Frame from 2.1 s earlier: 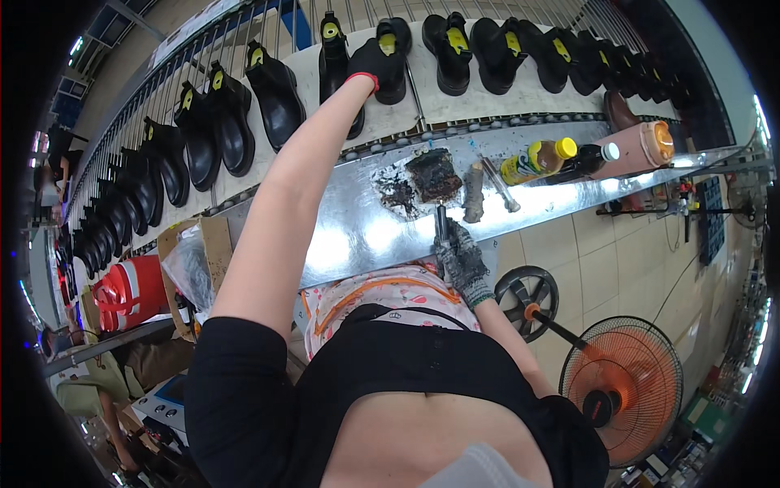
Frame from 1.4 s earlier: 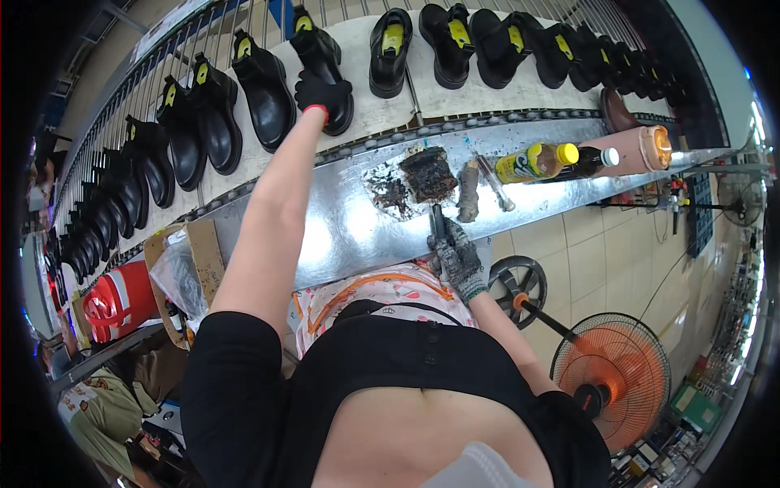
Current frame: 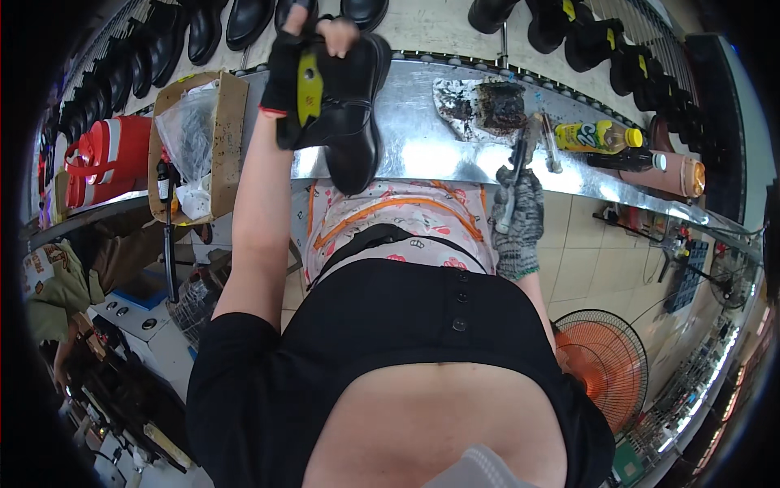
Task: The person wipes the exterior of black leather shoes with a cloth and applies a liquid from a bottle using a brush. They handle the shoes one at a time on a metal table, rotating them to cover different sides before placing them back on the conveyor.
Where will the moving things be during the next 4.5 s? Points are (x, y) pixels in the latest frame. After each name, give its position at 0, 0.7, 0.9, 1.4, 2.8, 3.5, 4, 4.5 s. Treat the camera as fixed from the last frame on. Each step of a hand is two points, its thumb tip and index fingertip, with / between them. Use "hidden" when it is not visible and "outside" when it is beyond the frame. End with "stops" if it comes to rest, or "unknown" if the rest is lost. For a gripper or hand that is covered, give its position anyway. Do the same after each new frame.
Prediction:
black leather ankle boot: (344, 107) (362, 106) (362, 106) (355, 103) (312, 92) (335, 81) (341, 93) (352, 115)
syringe applicator with black liquid: (516, 171) (469, 108) (466, 107) (460, 103) (418, 147) (442, 143) (461, 138) (459, 135)
left hand: (294, 14)/(324, 55) (286, 30)/(324, 85) (287, 22)/(328, 83) (280, 8)/(325, 76) (218, 38)/(253, 50) (258, 29)/(267, 27) (279, 53)/(247, 53) (312, 116)/(261, 114)
right hand: (522, 177)/(522, 165) (501, 160)/(476, 112) (489, 159)/(470, 113) (491, 155)/(464, 108) (437, 169)/(417, 142) (502, 124)/(443, 129) (506, 130)/(469, 126) (483, 151)/(476, 133)

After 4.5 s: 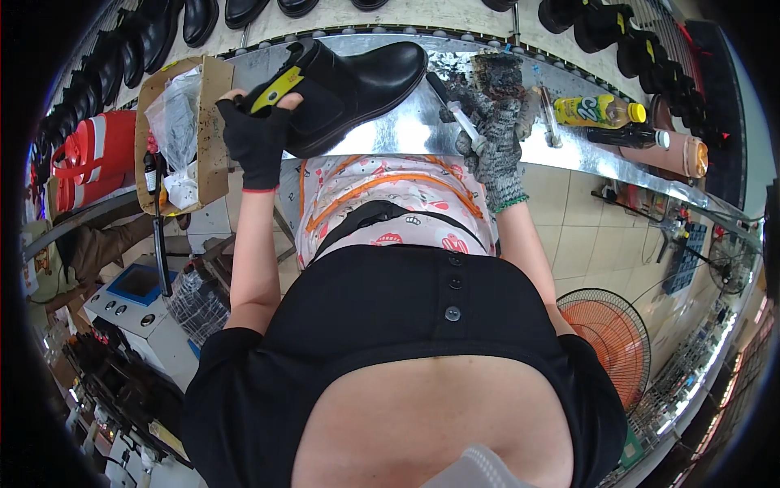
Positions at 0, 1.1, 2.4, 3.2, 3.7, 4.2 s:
black leather ankle boot: (341, 90) (377, 111) (395, 83) outside outside outside
black leather ankle boot: (369, 4) (369, 4) (369, 4) (369, 4) outside outside
syringe applicator with black liquid: (455, 109) (453, 148) (500, 185) (490, 136) stops
left hand: (299, 94)/(246, 95) (362, 160)/(355, 137) (360, 104)/(376, 103) outside outside outside
right hand: (480, 125)/(473, 106) (501, 139)/(455, 132) (538, 212)/(517, 174) (483, 143)/(485, 132) stops

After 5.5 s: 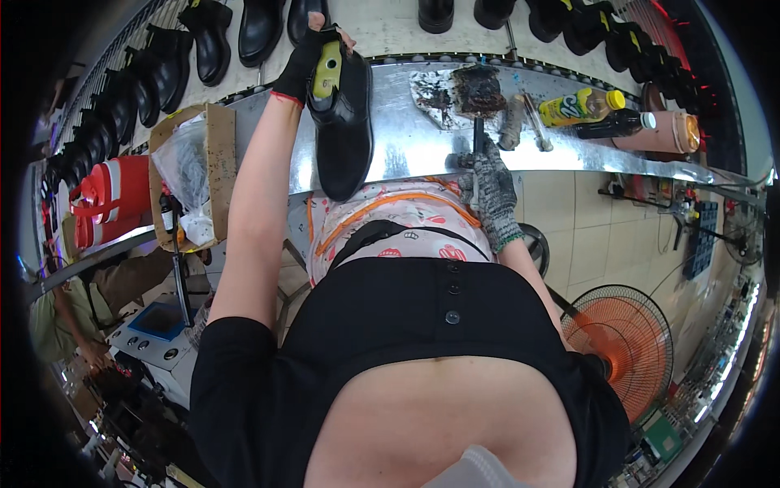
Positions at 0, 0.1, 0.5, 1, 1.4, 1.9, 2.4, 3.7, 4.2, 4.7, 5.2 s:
black leather ankle boot: (342, 116) (341, 114) (348, 111) (356, 114) (359, 114) (339, 106) (300, 98) (317, 91) (331, 105) (358, 122) (364, 123)
syringe applicator with black liquid: (478, 151) (478, 152) (506, 154) (476, 122) (468, 124) (445, 112) (392, 117) (432, 130) (442, 114) (437, 117) (421, 143)
left hand: (311, 17)/(345, 49) (283, 29)/(332, 54) (211, 153)/(314, 124) (216, 157)/(322, 133) (214, 158)/(321, 135) (194, 128)/(291, 108) (172, 93)/(234, 78) (243, 55)/(239, 53) (297, 101)/(253, 97) (334, 151)/(298, 125) (349, 174)/(314, 138)
right hand: (477, 155)/(478, 137) (477, 158)/(481, 140) (516, 164)/(511, 143) (511, 181)/(487, 130) (500, 178)/(477, 131) (489, 146)/(454, 111) (410, 132)/(389, 111) (486, 108)/(436, 118) (476, 108)/(480, 96) (447, 129)/(454, 104) (432, 161)/(420, 130)

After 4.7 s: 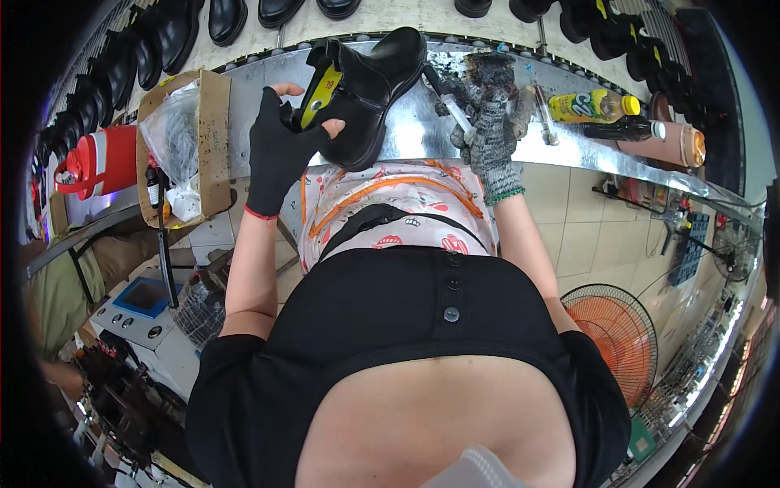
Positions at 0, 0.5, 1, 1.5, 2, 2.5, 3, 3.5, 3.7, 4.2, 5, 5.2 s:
black leather ankle boot: (363, 98) (369, 99) (363, 104) (370, 95) (367, 88) (316, 82) stops
syringe applicator with black liquid: (447, 100) (431, 125) (441, 139) (469, 178) (479, 187) (495, 140) (490, 134) stops
left hand: (337, 125)/(300, 96) (351, 151)/(316, 110) (338, 164)/(322, 131) (361, 145)/(343, 120) (342, 123)/(343, 108) (231, 64)/(230, 69) (238, 74)/(224, 69) (400, 155)/(396, 130) (404, 156)/(401, 126) (402, 168)/(400, 134) (408, 157)/(400, 123) (409, 156)/(402, 122)
right hand: (457, 113)/(466, 88) (439, 144)/(431, 112) (477, 123)/(446, 128) (486, 194)/(467, 173) (494, 211)/(486, 171) (486, 149)/(495, 127) (475, 142)/(479, 129) stops

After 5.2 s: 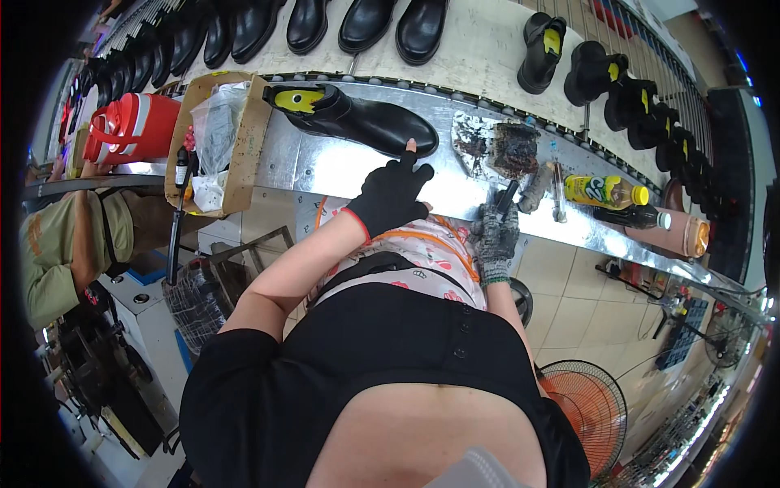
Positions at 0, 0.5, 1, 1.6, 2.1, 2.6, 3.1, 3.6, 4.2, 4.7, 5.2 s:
black leather ankle boot: (356, 120) (356, 120) (356, 120) (357, 122) (362, 130) (472, 23) (491, 36) stops
black leather ankle boot: (420, 29) (420, 29) (420, 29) (420, 29) (420, 29) (420, 29) outside (434, 22) (374, 124) (376, 149) (377, 134)
syringe applicator with black liquid: (506, 201) (506, 201) (506, 202) (504, 199) (507, 203) (501, 203) (493, 213) (498, 203) (501, 199) (515, 199) (523, 212)
left hand: (425, 209)/(425, 175) (428, 210)/(429, 173) (432, 194)/(435, 151) (275, 94)/(276, 77) (324, 147)/(313, 120) (471, 0)/outside (466, 28)/outside (436, 36)/(411, 11) (369, 168)/(348, 128) (370, 41)/(401, 59) (314, 39)/(344, 90)
right hand: (489, 207)/(496, 196) (488, 208)/(497, 197) (488, 208)/(496, 198) (488, 207)/(496, 197) (489, 209)/(497, 197) (485, 209)/(493, 196) (480, 218)/(486, 205) (485, 212)/(490, 198) (484, 207)/(491, 197) (507, 207)/(503, 200) (524, 216)/(528, 210)

